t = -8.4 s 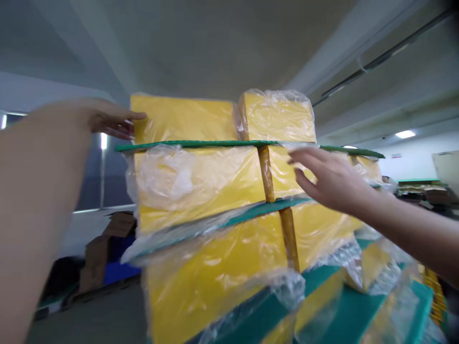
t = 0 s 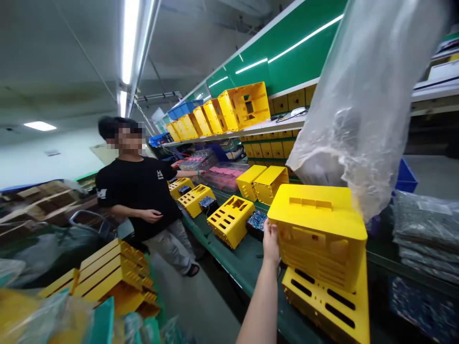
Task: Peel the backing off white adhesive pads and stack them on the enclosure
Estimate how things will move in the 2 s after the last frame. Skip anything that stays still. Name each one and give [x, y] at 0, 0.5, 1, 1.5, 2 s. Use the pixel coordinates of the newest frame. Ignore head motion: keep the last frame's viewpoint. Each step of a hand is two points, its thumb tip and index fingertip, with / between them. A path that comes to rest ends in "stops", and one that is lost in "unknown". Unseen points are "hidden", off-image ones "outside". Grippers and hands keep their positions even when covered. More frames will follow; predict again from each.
yellow slotted plastic enclosure: [317, 234] [320, 232] [317, 234] [315, 236] [291, 190]
left hand: [274, 226]/[272, 216] [310, 206]/[303, 196] [263, 223]/[268, 229] [289, 252]/[295, 261] [265, 199]/[260, 199]

